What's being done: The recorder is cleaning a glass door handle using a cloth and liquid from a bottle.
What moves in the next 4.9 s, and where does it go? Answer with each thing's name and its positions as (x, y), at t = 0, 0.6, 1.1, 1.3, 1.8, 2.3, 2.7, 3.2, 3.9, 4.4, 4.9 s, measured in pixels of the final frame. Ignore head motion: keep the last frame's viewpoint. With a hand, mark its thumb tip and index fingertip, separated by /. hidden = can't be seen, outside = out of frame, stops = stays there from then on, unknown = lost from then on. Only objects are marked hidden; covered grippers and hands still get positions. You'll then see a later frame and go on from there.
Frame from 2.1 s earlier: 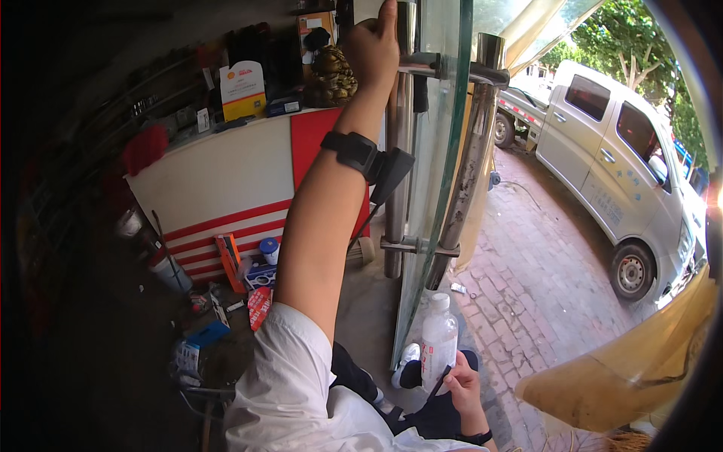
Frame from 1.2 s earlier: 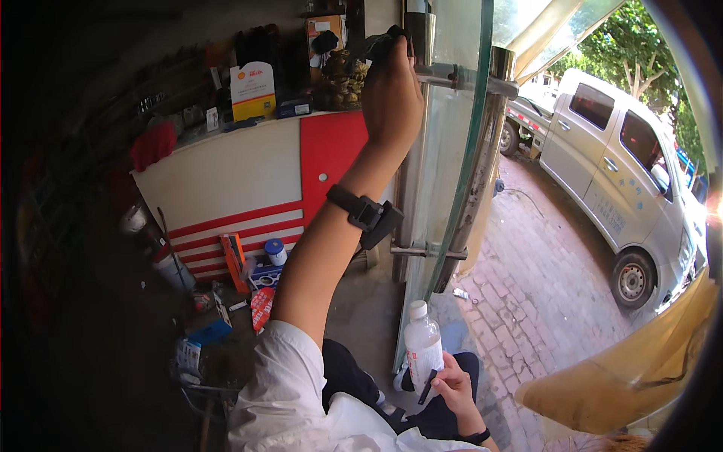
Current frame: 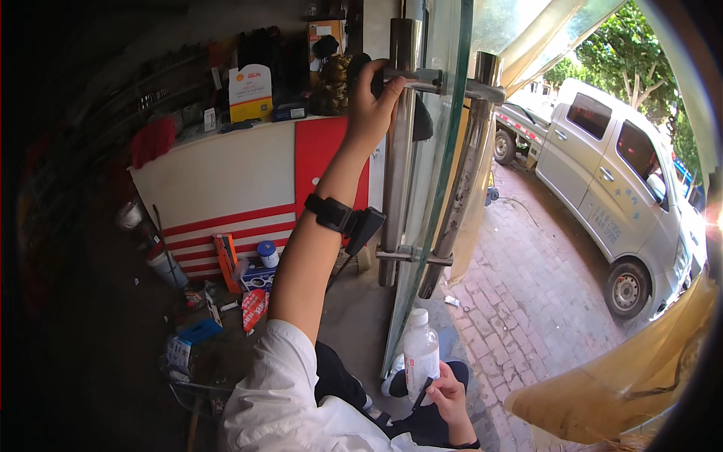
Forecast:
dark cleaning cloth: (384, 86) (378, 75) (361, 53) (355, 45) (341, 28) (399, 8) (422, 39) (410, 196) (387, 214) (371, 227) (380, 195)
left hand: (396, 72)/(390, 62) (417, 89)/(426, 65) unknown

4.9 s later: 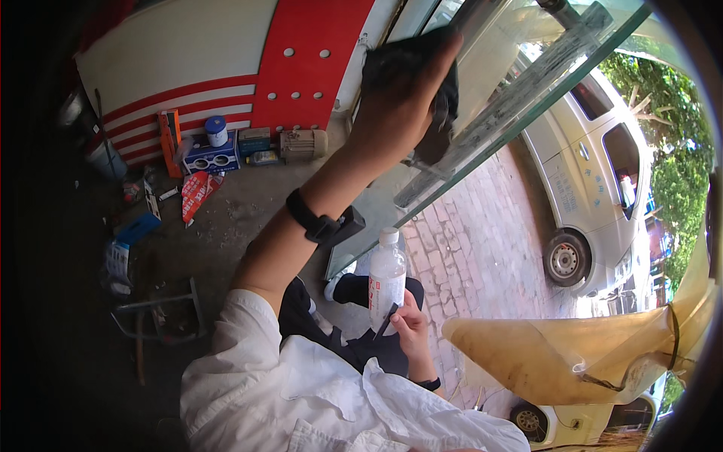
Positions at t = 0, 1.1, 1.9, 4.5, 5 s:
dark cleaning cloth: (416, 75) (416, 108) (396, 94) (367, 144) (353, 145)
left hand: (437, 94)/(450, 39) (419, 95)/(404, 75) (408, 96)/(394, 67) (378, 147)/(370, 121) (364, 149)/(360, 124)

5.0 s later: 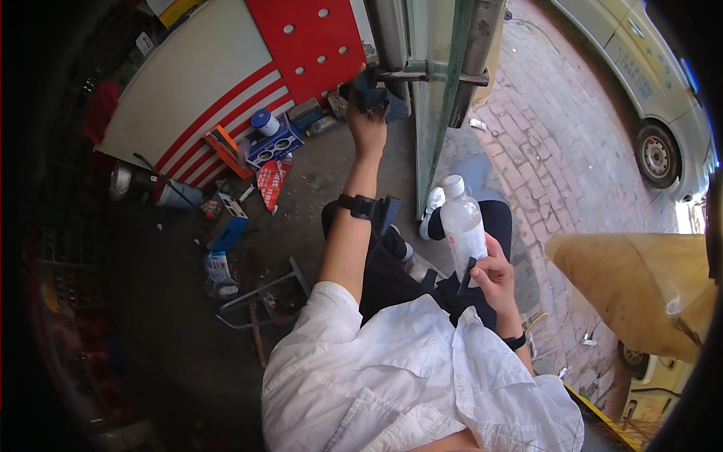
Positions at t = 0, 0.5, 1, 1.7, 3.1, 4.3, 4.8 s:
dark cleaning cloth: (375, 96) (391, 85) (405, 84) (404, 88) (413, 118) (407, 103) (412, 103)
left hand: (388, 96)/(373, 73) (394, 73)/(386, 54) (408, 70)/(396, 56) (404, 73)/(396, 63) (417, 110)/(408, 99) (420, 101)/(398, 89) (415, 88)/(402, 76)

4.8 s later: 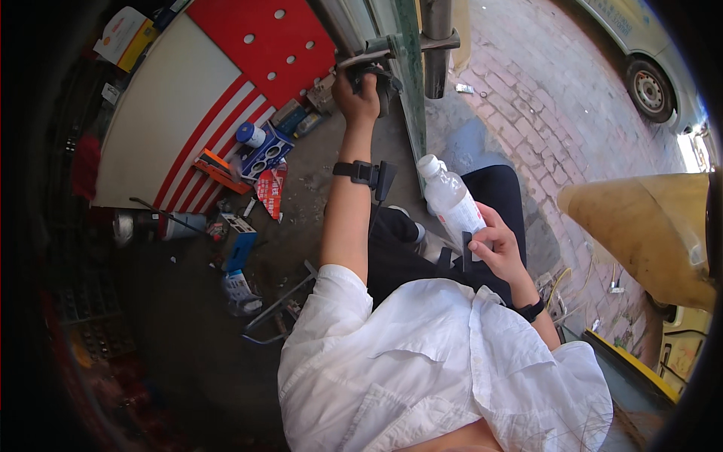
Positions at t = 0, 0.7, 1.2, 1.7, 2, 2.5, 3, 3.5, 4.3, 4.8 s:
dark cleaning cloth: (377, 84) (373, 76) (370, 74) (377, 76) (378, 80) (380, 83) (378, 105) (381, 99) hidden hidden
clear plastic bottle with white cap: (453, 207) (448, 208) (445, 209) (442, 211) (444, 210) (442, 210) (444, 210) (445, 209) (365, 173) (366, 174)
flat black scraper blade: (467, 251) (462, 251) (459, 251) (458, 255) (459, 253) (457, 253) (459, 252) (460, 251) (385, 197) (388, 116)
left hand: (376, 68)/(361, 58) (381, 70)/(367, 59) (383, 65)/(359, 60) (378, 71)/(365, 59) (375, 72)/(369, 60) (372, 72)/(371, 59) (380, 94)/(372, 81) (387, 98)/(380, 88) (361, 186)/(377, 162) (354, 175)/(368, 161)

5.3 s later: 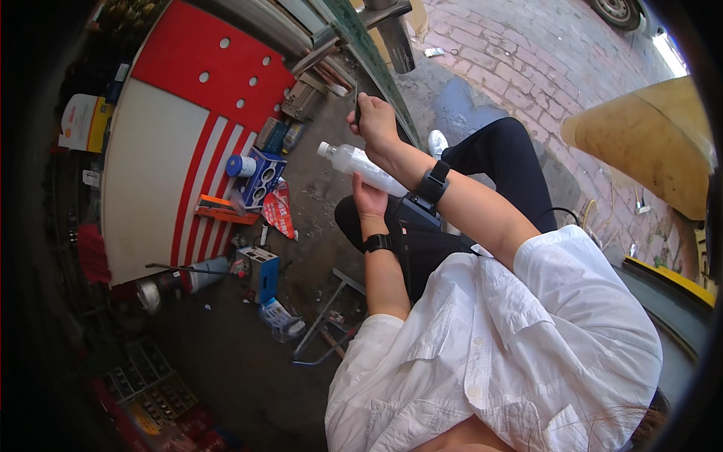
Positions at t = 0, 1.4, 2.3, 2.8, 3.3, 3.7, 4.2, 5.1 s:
flat black scraper blade: (357, 106) (358, 107) (355, 107) (355, 109) (354, 109) (351, 109) (349, 107) (335, 103)
right hand: (361, 91)/(352, 105) (361, 90)/(351, 102) (359, 92)/(350, 103) (357, 90)/(349, 102) (356, 90)/(348, 102) (355, 91)/(347, 102) (351, 88)/(343, 100) (344, 84)/(337, 96)

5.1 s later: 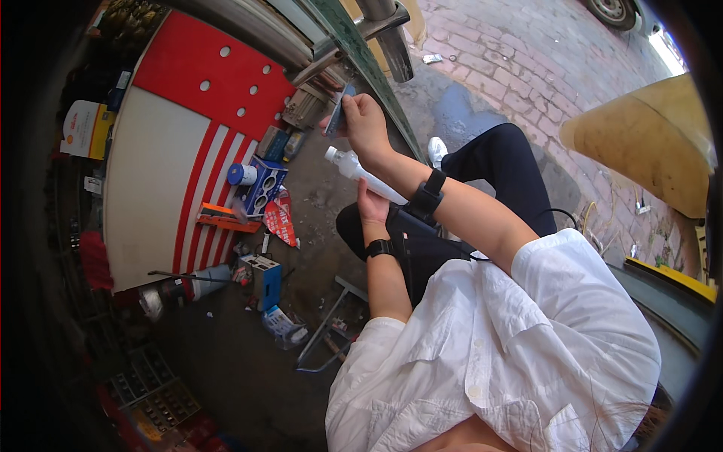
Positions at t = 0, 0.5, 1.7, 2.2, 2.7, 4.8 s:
flat black scraper blade: (339, 111) (340, 111) (327, 95) (327, 94) (330, 94) (344, 121)
right hand: (347, 92)/(341, 103) (347, 93)/(348, 104) (337, 83)/(336, 95) (336, 81)/(336, 95) (340, 82)/(337, 94) (352, 113)/(353, 115)

